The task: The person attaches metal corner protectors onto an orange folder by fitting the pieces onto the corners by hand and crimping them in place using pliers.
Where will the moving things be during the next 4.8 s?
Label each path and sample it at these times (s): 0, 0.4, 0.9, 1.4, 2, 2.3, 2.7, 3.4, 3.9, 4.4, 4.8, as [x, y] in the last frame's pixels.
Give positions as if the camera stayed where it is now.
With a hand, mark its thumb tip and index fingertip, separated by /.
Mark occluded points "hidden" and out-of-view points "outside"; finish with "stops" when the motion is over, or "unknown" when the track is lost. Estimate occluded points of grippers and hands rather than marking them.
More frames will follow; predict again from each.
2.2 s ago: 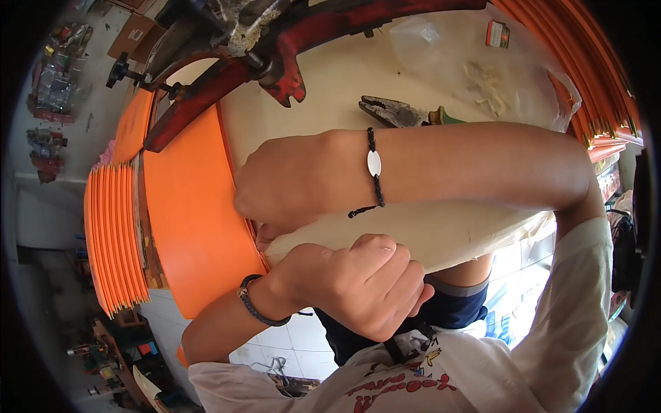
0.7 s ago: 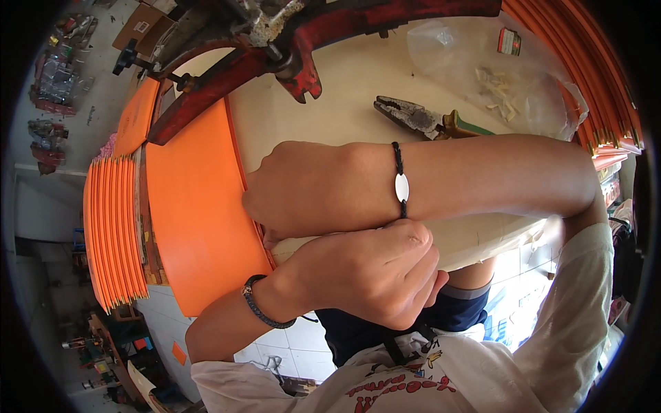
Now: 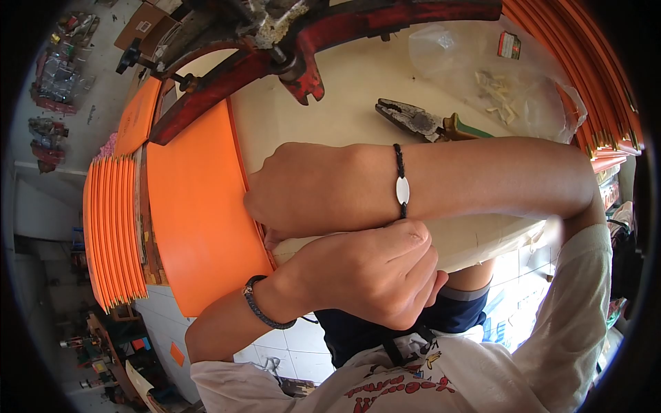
orange folder: [199, 210] [199, 210] [199, 210] [199, 210] [193, 232] [195, 234] [197, 236] [216, 265] [216, 265] [206, 269] [217, 246]
green-handled pliers: [443, 127] [443, 127] [443, 127] [443, 127] [443, 127] [443, 127] [452, 149] [395, 332] [389, 343] [407, 331] [404, 330]
gold metal corner protector: hidden hidden hidden [266, 330] [284, 303] [314, 303] stops
left hand: [429, 262]/[390, 270] [428, 264]/[390, 271] [425, 285]/[375, 282] [264, 354]/[248, 324] [286, 317]/[274, 306] [283, 309]/[257, 295] [271, 307]/[251, 292] [322, 344]/[314, 337] [282, 391]/[289, 318] [267, 395]/[289, 323] [245, 322]/[273, 303]
right hand: [285, 237]/[299, 208] [286, 237]/[299, 208] [284, 233]/[301, 208] [272, 245]/[286, 205] [225, 299]/[232, 263] [394, 219]/[383, 182] [460, 178]/[482, 138] [400, 367]/[381, 356] [391, 380]/[375, 356] [403, 368]/[379, 345] [399, 365]/[386, 367]

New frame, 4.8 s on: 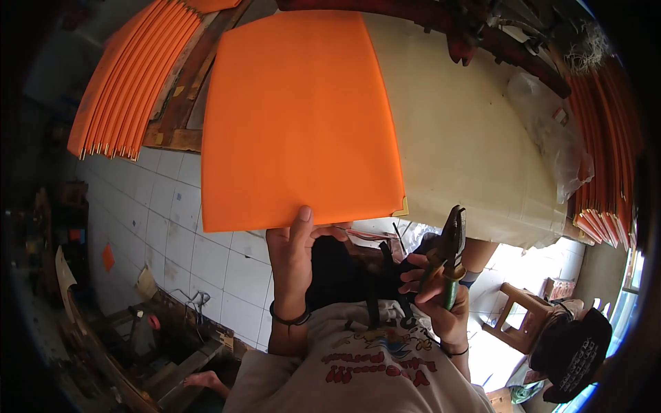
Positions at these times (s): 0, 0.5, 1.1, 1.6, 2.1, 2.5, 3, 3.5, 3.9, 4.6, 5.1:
orange folder: [297, 119] [283, 157] [282, 161] [282, 161] [282, 161] [282, 161] [282, 161] [286, 159] [282, 160] stops
green-handled pliers: [450, 261] [412, 269] [417, 269] [416, 272] [411, 271] [425, 276] [434, 276] [417, 276] [411, 271] stops
left hand: [294, 208]/[324, 202] [290, 255]/[310, 239] [401, 285]/[407, 249] [409, 293]/[424, 263] [381, 284]/[368, 216] [359, 308]/[369, 219] [357, 305]/[368, 212] [325, 211]/[383, 190] [344, 213]/[382, 197] stops
right hand: [419, 306]/[415, 301] [412, 320]/[400, 317] [407, 317]/[399, 307] [413, 324]/[404, 321] [406, 323]/[393, 306] [412, 327]/[402, 320] [424, 326]/[412, 319] [414, 326]/[398, 317] [405, 323]/[389, 292] [410, 319]/[395, 292] [410, 320]/[393, 286]

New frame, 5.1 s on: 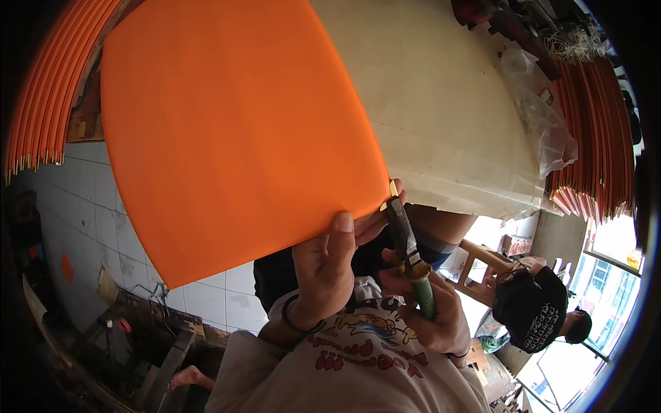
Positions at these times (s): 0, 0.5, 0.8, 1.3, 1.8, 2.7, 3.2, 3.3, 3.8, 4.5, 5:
left hand: [339, 214]/[374, 183] [338, 214]/[374, 185] [383, 231]/[378, 184] [400, 237]/[382, 183] [398, 235]/[384, 186] stops
right hand: [408, 311]/[386, 277] [403, 304]/[393, 274] [400, 297]/[402, 280] [400, 298]/[400, 277] [406, 316]/[377, 282] [397, 319]/[374, 287] [400, 318]/[376, 283] [400, 315]/[382, 279] [388, 316]/[391, 279] [396, 302]/[399, 283] [394, 314]/[375, 276]

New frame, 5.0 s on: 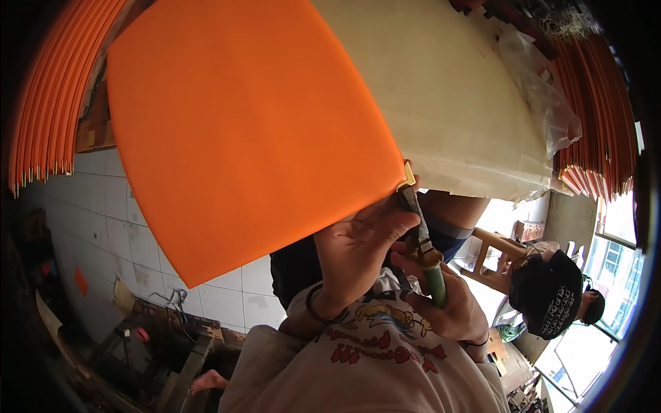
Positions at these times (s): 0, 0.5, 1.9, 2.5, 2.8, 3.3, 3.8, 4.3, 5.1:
orange folder: [246, 132] [246, 130] [245, 121] [244, 110] [245, 111] [247, 113] [246, 109] [248, 108] [246, 114]
green-handled pliers: [426, 248] [424, 248] [423, 244] [430, 237] stops
left hand: [410, 216]/[398, 172] [408, 217]/[394, 169] [410, 216]/[390, 165] [415, 213]/[392, 167] [410, 213]/[392, 169] [412, 210]/[394, 165] [413, 213]/[390, 165] [396, 199]/[384, 165] [404, 204]/[391, 165]
right hand: [416, 299]/[395, 261] [422, 295]/[401, 271] [417, 306]/[394, 265] [424, 304]/[407, 263] [425, 288]/[422, 257] [423, 280]/[417, 254] [428, 289]/[411, 242] [422, 290]/[405, 253] [424, 275]/[417, 245]

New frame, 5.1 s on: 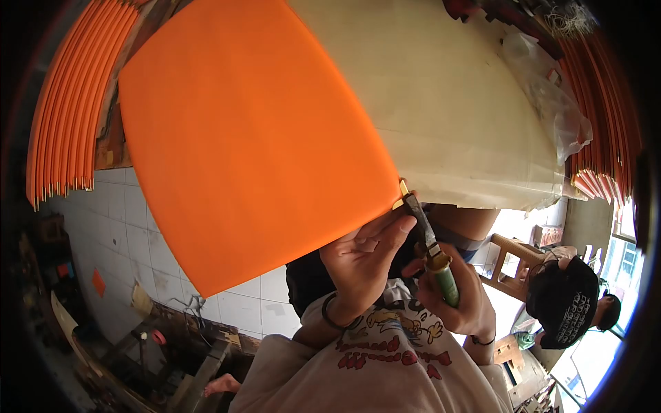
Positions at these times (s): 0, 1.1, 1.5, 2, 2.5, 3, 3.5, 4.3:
green-handled pliers: [433, 251] [427, 252] [425, 255] [423, 259] [425, 254] [423, 254] [421, 258] [423, 261]
left hand: [404, 222]/[390, 185] [412, 230]/[389, 184] [409, 231]/[391, 191] [411, 236]/[393, 193] [409, 233]/[391, 189] [408, 235]/[389, 188] [407, 240]/[390, 194] [410, 243]/[391, 192]
right hand: [427, 290]/[421, 260] [419, 305]/[402, 277] [420, 303]/[404, 278] [419, 297]/[417, 268] [421, 291]/[419, 264] [424, 305]/[408, 286] [422, 311]/[398, 278] [418, 299]/[411, 268]

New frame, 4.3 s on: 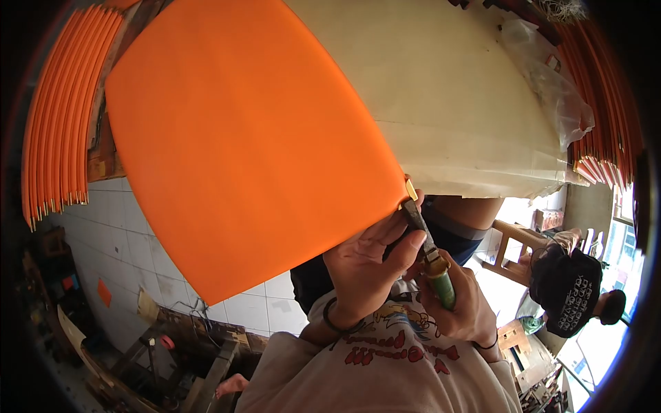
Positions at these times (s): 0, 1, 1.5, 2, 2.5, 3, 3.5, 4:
left hand: [418, 239]/[397, 188] [413, 236]/[394, 188] [414, 239]/[394, 188] [412, 240]/[389, 186] [410, 235]/[393, 185] [412, 235]/[392, 185] [426, 232]/[387, 176] [419, 229]/[385, 178]
right hand: [427, 295]/[418, 264] [429, 304]/[413, 280] [430, 308]/[408, 277] [426, 298]/[423, 264] [414, 280]/[422, 262] [421, 288]/[418, 278] [429, 298]/[413, 273] [429, 283]/[425, 267]

